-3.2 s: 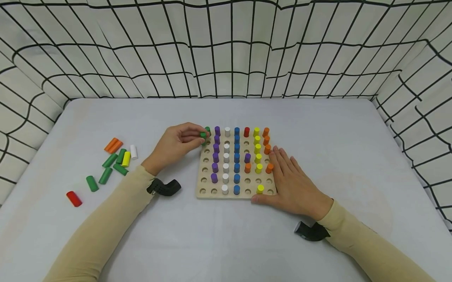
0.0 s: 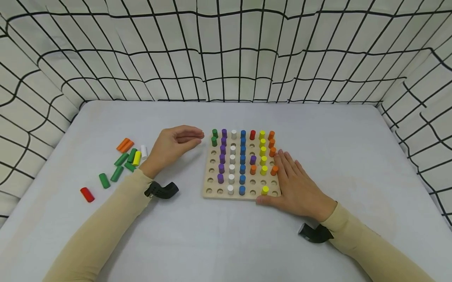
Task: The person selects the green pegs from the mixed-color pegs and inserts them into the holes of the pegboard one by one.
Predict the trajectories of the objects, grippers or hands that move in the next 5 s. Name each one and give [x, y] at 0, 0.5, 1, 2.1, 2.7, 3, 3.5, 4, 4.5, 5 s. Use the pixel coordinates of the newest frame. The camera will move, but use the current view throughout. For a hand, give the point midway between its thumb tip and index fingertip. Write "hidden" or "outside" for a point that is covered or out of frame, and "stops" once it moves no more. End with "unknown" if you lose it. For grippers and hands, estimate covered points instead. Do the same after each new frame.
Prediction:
left hand: [193, 138] [174, 139] [150, 137] [113, 135] [114, 146] [117, 149] [122, 152] [122, 154] [120, 157] [123, 158]

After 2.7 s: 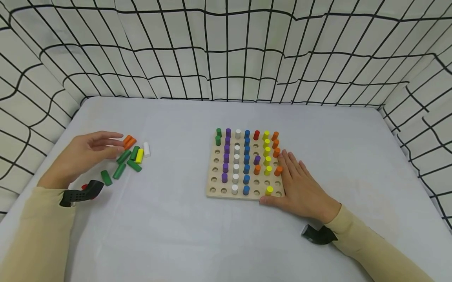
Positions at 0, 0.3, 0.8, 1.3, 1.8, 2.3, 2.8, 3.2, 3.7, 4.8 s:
green peg: [124, 157] [124, 157] [124, 157] [127, 156] [127, 157] [129, 159] [130, 159] [128, 155] [130, 152] [164, 149]
green peg: [119, 171] [119, 171] [119, 171] [119, 171] [119, 171] [124, 172] [129, 170] stops
left hand: [116, 143] [120, 147] [125, 149] [125, 151] [123, 154] [125, 155] [126, 155] [125, 151] [128, 146] [161, 145]

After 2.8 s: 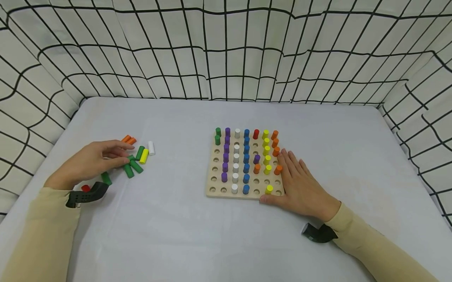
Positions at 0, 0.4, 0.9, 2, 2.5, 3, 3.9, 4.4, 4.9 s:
green peg: [129, 159] [127, 155] [129, 152] [163, 149] [180, 148] [194, 147] [211, 146] [217, 147] [218, 148]
left hand: [126, 155] [124, 151] [127, 146] [160, 144] [176, 144] [189, 145] [205, 144] [211, 145] [211, 147]

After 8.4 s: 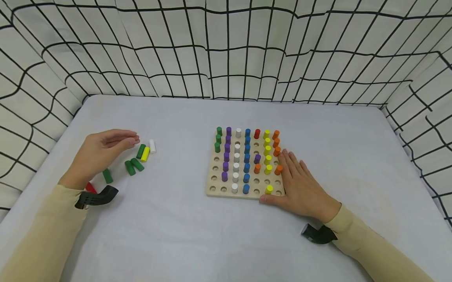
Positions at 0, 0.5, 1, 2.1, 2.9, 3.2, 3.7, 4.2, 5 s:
green peg: [107, 176] [107, 176] [107, 176] [107, 173] [114, 169] [114, 165] [117, 165] [130, 161] [154, 156]
left hand: [129, 139] [117, 152] [108, 164] [104, 170] [109, 167] [108, 164] [114, 162] [125, 158] [149, 152]

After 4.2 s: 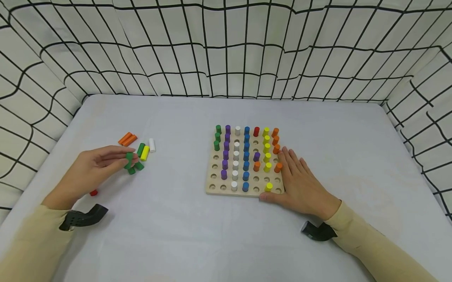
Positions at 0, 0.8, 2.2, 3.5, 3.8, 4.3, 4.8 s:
green peg: [129, 161] [153, 155] [185, 153] [209, 152] [212, 151] [214, 151] [216, 152]
left hand: [124, 157] [148, 151] [180, 150] [202, 149] [205, 148] [208, 148] [209, 150]

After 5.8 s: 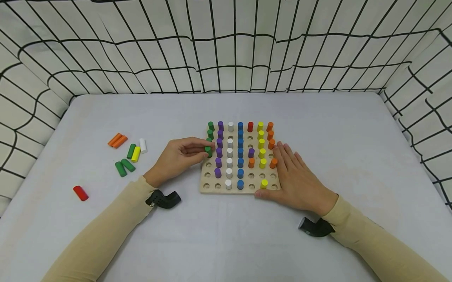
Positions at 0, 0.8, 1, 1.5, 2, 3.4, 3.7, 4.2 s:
left hand: [201, 151] [201, 150] [199, 149] [182, 146] [144, 139] [127, 144] [130, 145] [133, 145]

